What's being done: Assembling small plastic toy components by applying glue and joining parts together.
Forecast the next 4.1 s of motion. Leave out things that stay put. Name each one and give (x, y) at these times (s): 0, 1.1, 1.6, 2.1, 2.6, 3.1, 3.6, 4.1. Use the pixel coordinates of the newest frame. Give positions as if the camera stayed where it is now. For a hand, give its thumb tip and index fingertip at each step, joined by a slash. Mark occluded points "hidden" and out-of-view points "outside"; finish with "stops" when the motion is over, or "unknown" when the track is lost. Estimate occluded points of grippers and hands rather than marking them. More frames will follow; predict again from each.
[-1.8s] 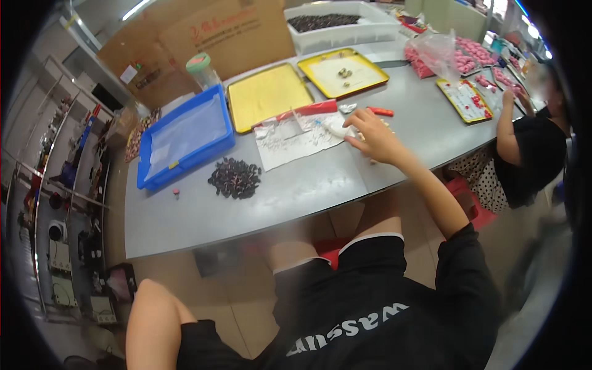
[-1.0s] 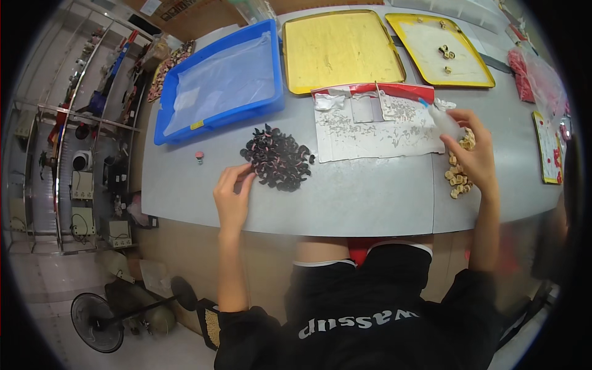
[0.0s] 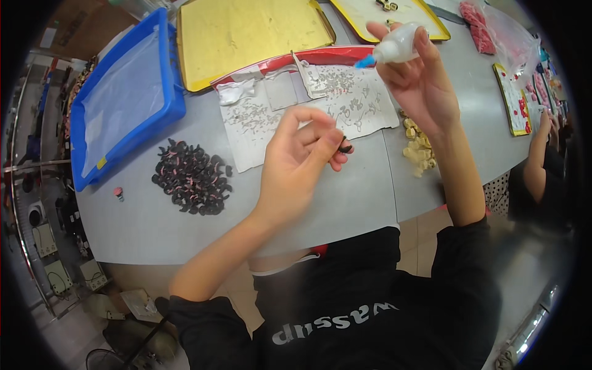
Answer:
glue bottle with blue needle tip: (398, 44) (386, 90) (381, 101) (376, 104) (378, 104) (387, 98) (389, 97) (384, 76)
black curved plastic piece: (345, 148) (342, 175) (347, 185) (348, 185) (346, 183) (345, 180) (344, 175) (317, 157)
left hand: (337, 135)/(341, 130) (343, 188)/(338, 159) (345, 196)/(339, 170) (350, 198)/(341, 171) (354, 195)/(342, 168) (352, 195)/(342, 168) (352, 191)/(341, 164) (332, 174)/(319, 145)
right hand: (429, 28)/(387, 26) (404, 46)/(373, 68) (409, 72)/(359, 79) (398, 75)/(355, 82) (388, 75)/(361, 81) (399, 68)/(369, 76) (409, 70)/(378, 73) (404, 61)/(377, 61)

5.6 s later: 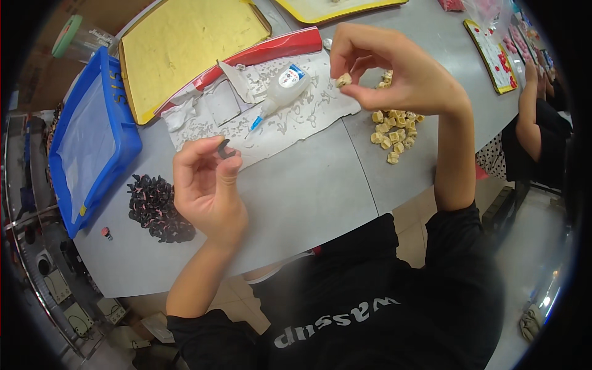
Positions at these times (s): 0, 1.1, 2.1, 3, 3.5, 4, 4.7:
black curved plastic piece: (225, 149) (271, 174) (282, 187) (301, 221) (303, 217) (304, 214) hidden
cream plastic toy head: (344, 81) (277, 170) (287, 187) (304, 220) (305, 217) (306, 215) (264, 163)
left hand: (235, 154)/(212, 140) (289, 180)/(260, 165) (309, 196)/(278, 173) (316, 213)/(295, 210) (312, 214)/(298, 215) (313, 210)/(301, 211) (288, 179)/(265, 155)
right hand: (351, 91)/(344, 76) (285, 177)/(278, 155) (299, 195)/(302, 129) (318, 233)/(307, 147) (317, 236)/(307, 145) (320, 232)/(308, 145) (299, 182)/(288, 124)

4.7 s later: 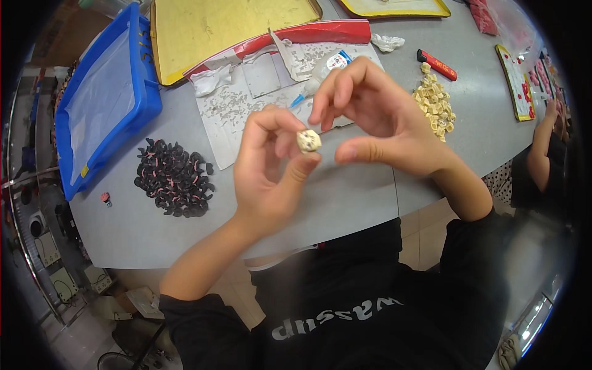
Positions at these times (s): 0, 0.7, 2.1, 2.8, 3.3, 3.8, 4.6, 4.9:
glue bottle with blue needle tip: (328, 70) (328, 70) (328, 70) (328, 70) (328, 70) (330, 80) (365, 23) (369, 26)
black curved plastic piece: hidden hidden (318, 155) (335, 104) (308, 145) stops
cream plastic toy head: (308, 141) (326, 149) (325, 151) (343, 106) (307, 147) stops
black curved plastic piece: hidden hidden hidden hidden hidden (168, 208) (249, 160) (302, 133)
left hand: (328, 163)/(308, 133) (317, 158)/(334, 137) (319, 157)/(328, 146) (295, 144)/(305, 116) (151, 217)/(143, 209) (171, 213)/(166, 208) (244, 108)/(239, 92) (295, 128)/(301, 116)
right hand: (343, 166)/(341, 105) (337, 165)/(322, 137) (331, 159)/(325, 139) (352, 113)/(343, 93) (340, 122)/(322, 109) (350, 85)/(336, 65) (372, 37)/(348, 17) (392, 29)/(348, 16)

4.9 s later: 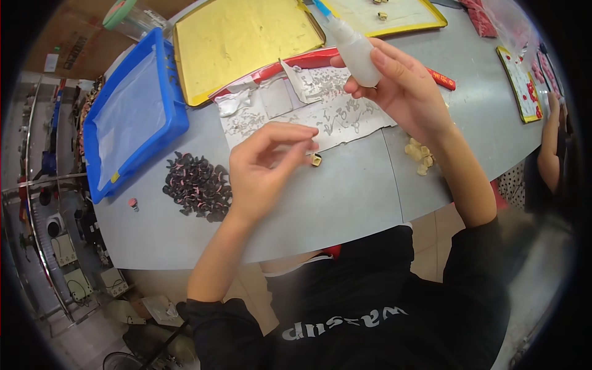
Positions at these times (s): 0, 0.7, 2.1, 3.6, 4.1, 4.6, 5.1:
glue bottle with blue needle tip: (356, 54) (370, 64) (353, 93) (369, 72) (333, 120) (332, 131) (332, 131)
black curved plastic piece: (310, 148) (306, 146) (311, 151) (291, 142) (252, 130) (266, 130) (266, 128)
left hand: (303, 144)/(308, 134) (312, 156)/(308, 126) (318, 162)/(296, 127) (309, 153)/(254, 112) (270, 134)/(209, 118) (282, 137)/(230, 120) (281, 136)/(233, 120)
right hand: (379, 51)/(344, 42) (390, 40)/(357, 45) (363, 73)/(341, 82) (377, 59)/(354, 62) (340, 130)/(335, 113) (409, 107)/(414, 92) (424, 114)/(425, 98)

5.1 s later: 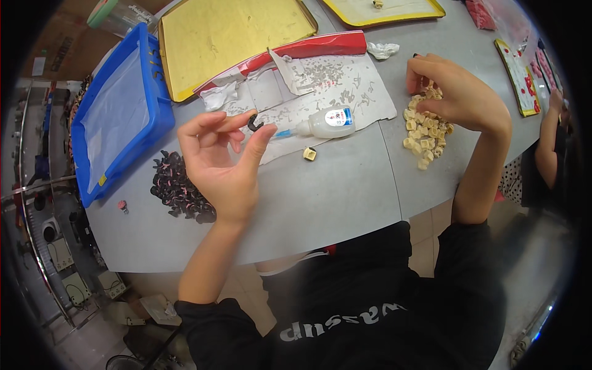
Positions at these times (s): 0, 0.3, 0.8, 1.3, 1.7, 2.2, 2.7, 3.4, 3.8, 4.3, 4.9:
black curved plastic piece: (254, 123) (254, 123) (269, 128) (289, 141) (290, 141) (293, 141) (297, 143) (300, 146) (300, 151) (312, 173) (316, 178)
cream plastic toy head: hidden hidden (382, 66) (333, 127) (324, 129) (315, 131) (312, 137) (310, 142) (309, 148) (320, 169) (323, 177)
left hand: (271, 131)/(219, 115) (272, 131)/(221, 116) (285, 137)/(235, 120) (304, 151)/(261, 133) (305, 152)/(263, 135) (307, 153)/(265, 134) (310, 156)/(270, 137) (315, 159)/(274, 139) (316, 163)/(279, 148) (320, 176)/(294, 174) (329, 178)/(306, 176)
right hand: (423, 107)/(424, 89) (420, 107)/(418, 87) (389, 73)/(380, 62) (338, 144)/(328, 120) (333, 142)/(320, 124) (333, 137)/(323, 124) (330, 144)/(327, 136) (329, 149)/(327, 145) (328, 153)/(326, 143) (332, 178)/(337, 130) (333, 186)/(343, 124)

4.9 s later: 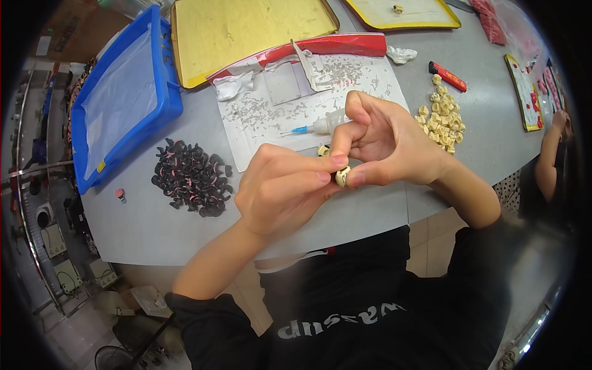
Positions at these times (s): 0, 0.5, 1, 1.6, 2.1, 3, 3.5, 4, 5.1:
black curved plastic piece: (336, 177) (338, 189) (337, 197) (339, 190) (347, 189) (328, 179) (333, 174) (331, 158) (330, 165)
cream plastic toy head: (342, 177) (344, 189) (344, 196) (343, 191) (348, 191) (335, 178) (337, 170) (337, 156) (336, 164)
left hand: (347, 178)/(329, 174) (342, 189)/(337, 177) (344, 194)/(341, 185) (343, 195)/(342, 184) (350, 194)/(346, 183) (344, 182)/(324, 162) (350, 188)/(326, 152) (330, 170)/(335, 138) (332, 166)/(331, 157)
right hand: (352, 187)/(364, 124) (357, 199)/(360, 134) (356, 201)/(361, 143) (353, 209)/(336, 195) (357, 217)/(341, 197) (357, 167)/(346, 154) (353, 171)/(332, 156) (347, 163)/(335, 144) (345, 166)/(342, 156)

